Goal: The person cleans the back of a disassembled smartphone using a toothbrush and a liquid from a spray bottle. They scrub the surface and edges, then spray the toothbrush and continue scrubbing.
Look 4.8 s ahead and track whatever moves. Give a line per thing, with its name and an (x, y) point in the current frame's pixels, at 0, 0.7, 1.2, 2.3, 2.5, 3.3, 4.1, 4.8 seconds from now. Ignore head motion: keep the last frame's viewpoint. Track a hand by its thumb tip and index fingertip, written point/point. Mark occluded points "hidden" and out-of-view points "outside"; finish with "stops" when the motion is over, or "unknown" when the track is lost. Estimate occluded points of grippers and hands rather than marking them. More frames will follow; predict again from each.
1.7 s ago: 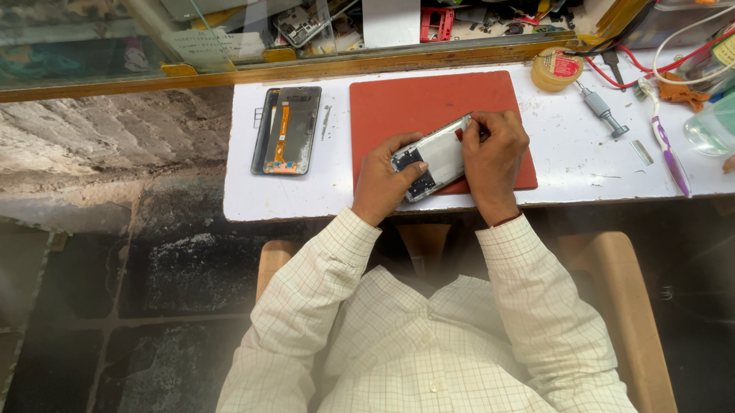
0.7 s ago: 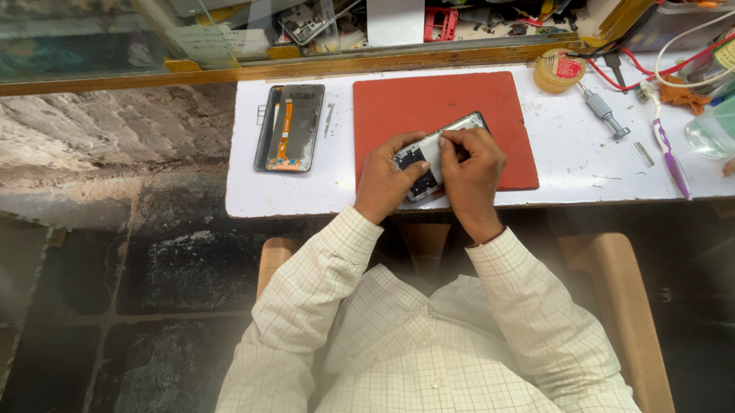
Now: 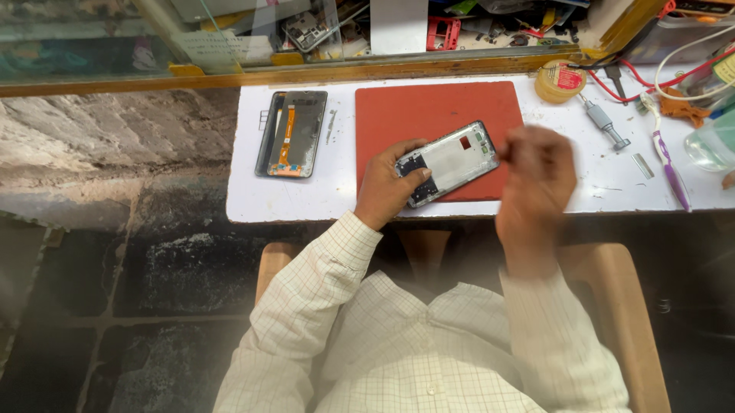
right hand: (513, 148)/(515, 144) (512, 247)/(515, 239) (477, 157)/(480, 150) (449, 145)/(449, 145) (449, 144)/(450, 144) (460, 140)/(459, 140) (465, 138)/(466, 138) (477, 132)/(477, 131)

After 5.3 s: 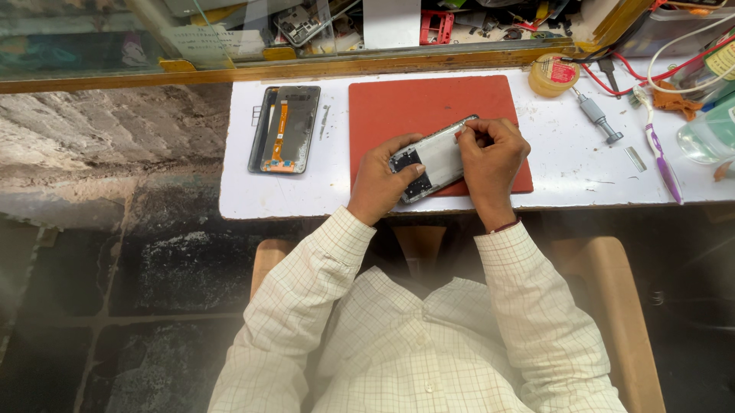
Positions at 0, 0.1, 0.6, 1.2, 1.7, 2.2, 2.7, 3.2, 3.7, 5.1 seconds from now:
right hand: (465, 127)/(466, 127) (464, 128)/(466, 128) (459, 131)/(459, 133) (486, 119)/(488, 117) (482, 120)/(482, 119) (474, 123)/(474, 127) (469, 126)/(466, 130) (458, 133)/(458, 133) (469, 126)/(467, 128) (493, 116)/(496, 116)

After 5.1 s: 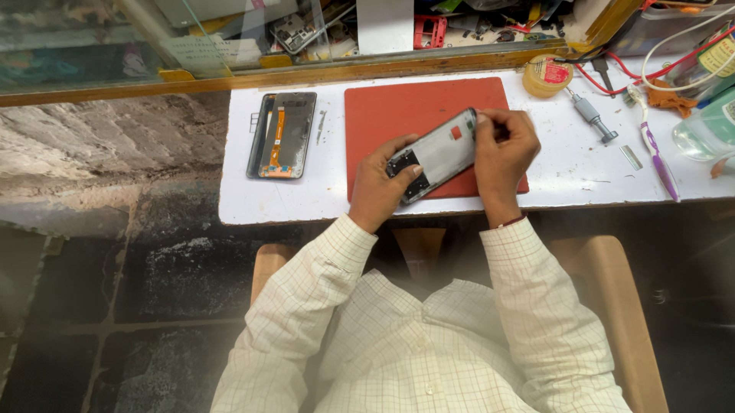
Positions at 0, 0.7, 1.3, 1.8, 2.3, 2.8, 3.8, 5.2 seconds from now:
disassembled smartphone body with silver inner plate: (435, 156) (447, 113) (434, 112) (435, 112) (434, 110) (432, 111) (435, 109) (432, 118)
left hand: (418, 168)/(414, 138) (393, 42)/(450, 48) (388, 52)/(442, 51) (392, 55)/(443, 51) (391, 54)/(445, 47) (391, 55)/(446, 47) (393, 59)/(440, 53) (393, 62)/(441, 56)
right hand: (481, 119)/(483, 118) (454, 42)/(457, 37) (420, 76)/(418, 70) (413, 74)/(411, 69) (415, 73)/(412, 68) (411, 76)/(409, 70) (444, 63)/(445, 57) (449, 73)/(449, 68)

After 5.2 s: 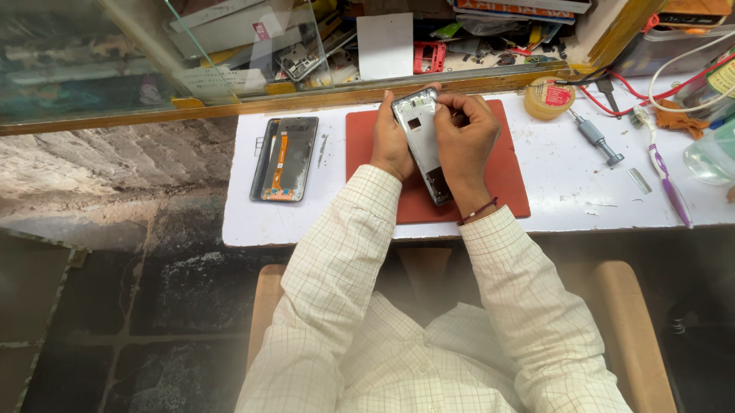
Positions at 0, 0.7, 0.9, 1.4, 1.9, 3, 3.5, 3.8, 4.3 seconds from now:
disassembled smartphone body with silver inner plate: (427, 146) (433, 140) (433, 139) (434, 139) (433, 140) (435, 139) (444, 164) stops
left hand: (388, 92)/(434, 87) (391, 90)/(439, 81) (391, 90)/(441, 81) (392, 90)/(441, 81) (390, 92)/(437, 82) (387, 88)/(431, 75) (412, 164)/(413, 143) (407, 167)/(412, 151) (405, 170)/(412, 152)
right hand: (440, 104)/(440, 100) (413, 106)/(415, 105) (410, 108)/(411, 106) (410, 106)/(412, 105) (422, 99)/(423, 99) (473, 114)/(476, 115) (452, 127)/(456, 124) (408, 155)/(408, 149) (402, 157)/(401, 150)

